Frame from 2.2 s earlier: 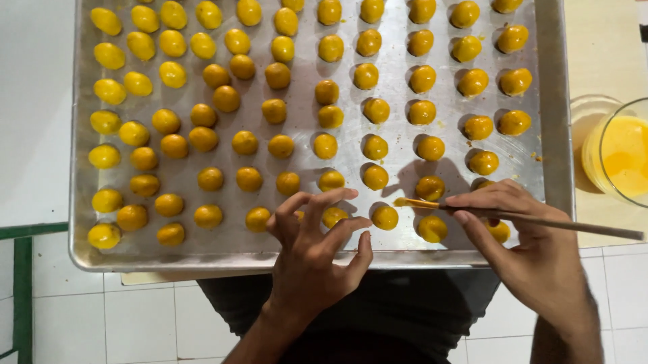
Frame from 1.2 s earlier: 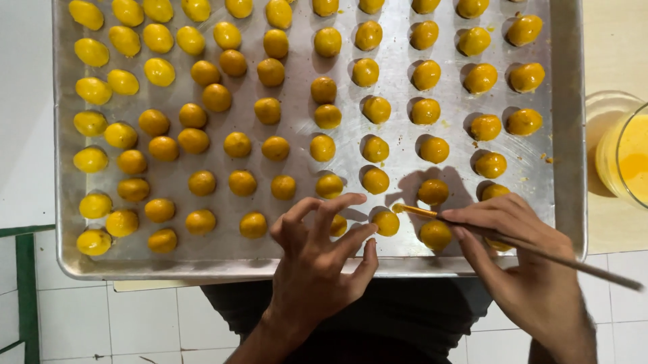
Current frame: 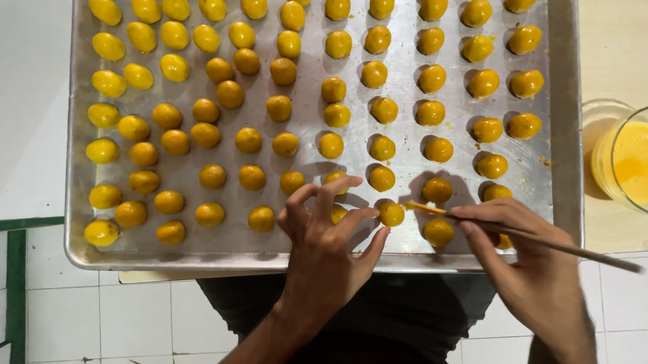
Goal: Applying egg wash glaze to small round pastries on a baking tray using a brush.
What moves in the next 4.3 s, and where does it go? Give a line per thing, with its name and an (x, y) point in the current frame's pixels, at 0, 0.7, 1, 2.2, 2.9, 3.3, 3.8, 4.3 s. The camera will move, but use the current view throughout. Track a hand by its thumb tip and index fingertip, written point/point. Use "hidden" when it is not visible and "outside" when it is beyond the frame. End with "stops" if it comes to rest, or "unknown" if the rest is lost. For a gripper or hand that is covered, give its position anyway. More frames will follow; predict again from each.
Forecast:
wooden-handled pastry brush: (522, 235) (513, 226) (498, 211) (502, 274) (498, 293) (520, 298) outside outside
left hand: (384, 228)/(377, 219) (385, 223)/(377, 218) (383, 224)/(376, 218) (387, 227)/(384, 223) (369, 225)/(395, 221) (368, 228)/(391, 221) (365, 225)/(377, 223) (365, 225)/(376, 221)
right hand: (462, 223)/(451, 212) (450, 216)/(436, 205) (445, 209)/(431, 198) (453, 251)/(449, 236) (453, 267)/(447, 252) (472, 270)/(467, 254) outside outside

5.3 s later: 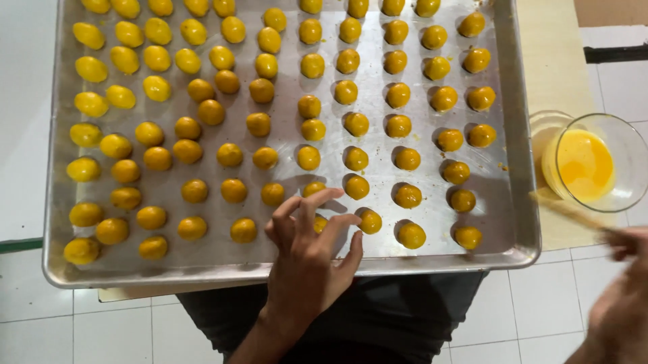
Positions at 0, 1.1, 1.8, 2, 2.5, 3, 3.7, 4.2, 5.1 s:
wooden-handled pastry brush: hidden (473, 187) (473, 191) (475, 193) (482, 191) (469, 171) (473, 190) (470, 187) (472, 203)
left hand: (354, 232)/(355, 227) (345, 242)/(364, 225) (345, 241)/(366, 226) (347, 240)/(366, 226) (348, 239)/(365, 229) (358, 237)/(363, 233) (365, 230)/(361, 219) (367, 228)/(359, 222) (366, 224)/(363, 220)

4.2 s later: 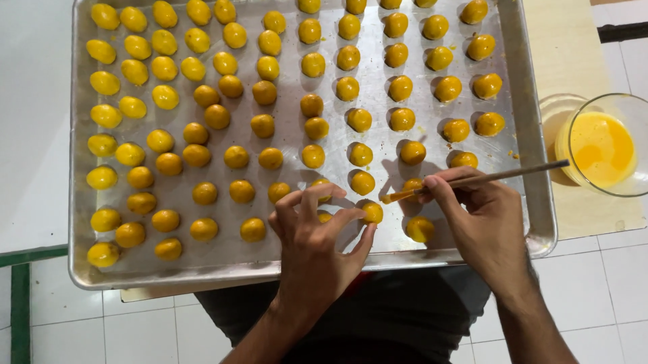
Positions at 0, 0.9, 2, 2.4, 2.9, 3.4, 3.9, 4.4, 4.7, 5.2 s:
wooden-handled pastry brush: (476, 179) (479, 195) (505, 221) (482, 224) (480, 199) (488, 199) (484, 215) (480, 235) (488, 228) (499, 239)
left hand: (373, 224)/(364, 219) (373, 221)/(369, 217) (369, 223)/(368, 219) (376, 226)/(368, 218) (374, 226)/(366, 218) (372, 226)/(365, 216) (371, 227)/(364, 216) (365, 230)/(364, 216) (344, 239)/(363, 212) (341, 243)/(363, 216)
right hand: (425, 178)/(422, 188) (426, 187)/(425, 196) (447, 204)/(445, 210) (430, 213)/(429, 221) (428, 190)/(428, 195) (430, 190)/(430, 198) (430, 207)/(430, 214) (430, 223)/(429, 227) (436, 213)/(436, 218) (444, 222)/(441, 228)

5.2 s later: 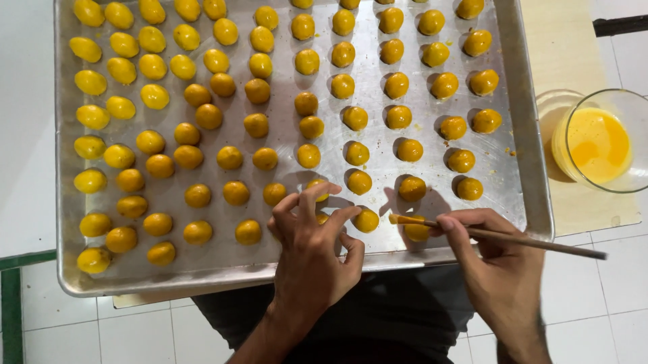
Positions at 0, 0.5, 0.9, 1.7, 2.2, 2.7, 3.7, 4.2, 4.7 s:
wooden-handled pastry brush: (497, 237) (545, 240) outside outside outside outside outside (569, 221) (448, 210)
left hand: (337, 242)/(360, 215) (338, 238)/(357, 212) (344, 223)/(361, 210) (354, 222)/(357, 207) (361, 220)/(373, 211) (362, 218)/(369, 209) (439, 210)/(454, 200) (357, 214)/(363, 203) (343, 211)/(346, 197)
right hand: (441, 219)/(439, 226) (511, 217)/(502, 221) outside (646, 167)/outside (645, 177)/(645, 175) outside outside (501, 179)/(503, 171) (389, 190)/(386, 187)

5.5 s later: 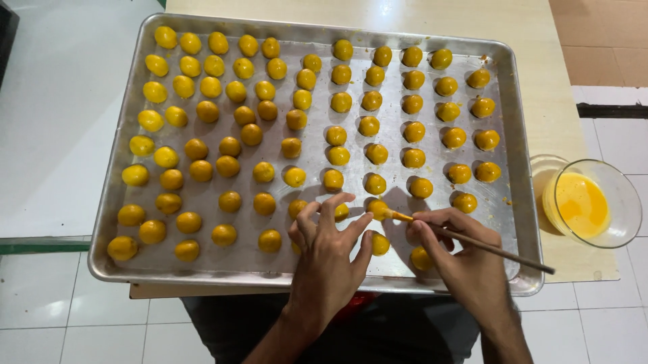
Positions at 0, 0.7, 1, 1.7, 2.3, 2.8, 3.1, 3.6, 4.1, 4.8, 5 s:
wooden-handled pastry brush: (467, 239) (470, 246) (460, 242) (463, 238) (470, 232) (486, 233) (474, 224) (475, 213) (483, 219) (473, 204) (457, 192)
left hand: (367, 234)/(373, 220) (362, 236)/(367, 218) (359, 236)/(367, 217) (358, 236)/(366, 217) (358, 235)/(366, 219) (357, 236)/(367, 218) (358, 235)/(366, 219) (357, 235)/(367, 218) (351, 239)/(367, 221) (352, 244)/(369, 220) (355, 244)/(368, 221)
right hand: (414, 224)/(411, 222) (415, 236)/(410, 225) (405, 232)/(398, 220) (407, 231)/(403, 222) (413, 224)/(411, 217) (425, 219)/(423, 216) (420, 211)/(418, 215) (419, 204)/(419, 208) (420, 208)/(419, 210) (409, 200)/(409, 200) (400, 201)/(398, 198)

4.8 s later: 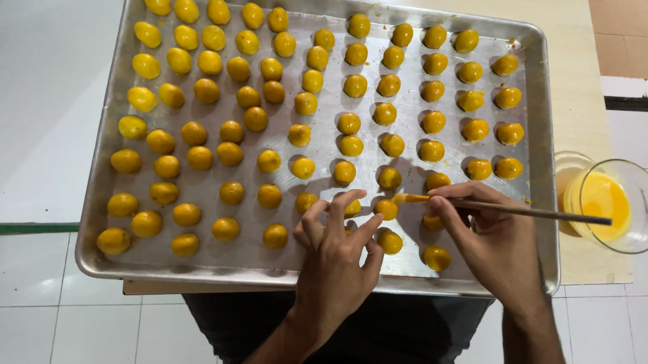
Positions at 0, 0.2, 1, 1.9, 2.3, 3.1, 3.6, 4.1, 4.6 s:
wooden-handled pastry brush: (501, 208) (483, 194) (494, 212) (486, 226) (499, 201) (486, 185) (486, 194) (496, 207) (502, 217)
right hand: (430, 200)/(428, 199) (419, 200)/(416, 196) (433, 209)/(429, 203) (422, 223)/(416, 216) (433, 202)/(429, 195) (428, 192)/(429, 196) (427, 194)/(427, 198) (432, 204)/(429, 200) (434, 208)/(429, 198)

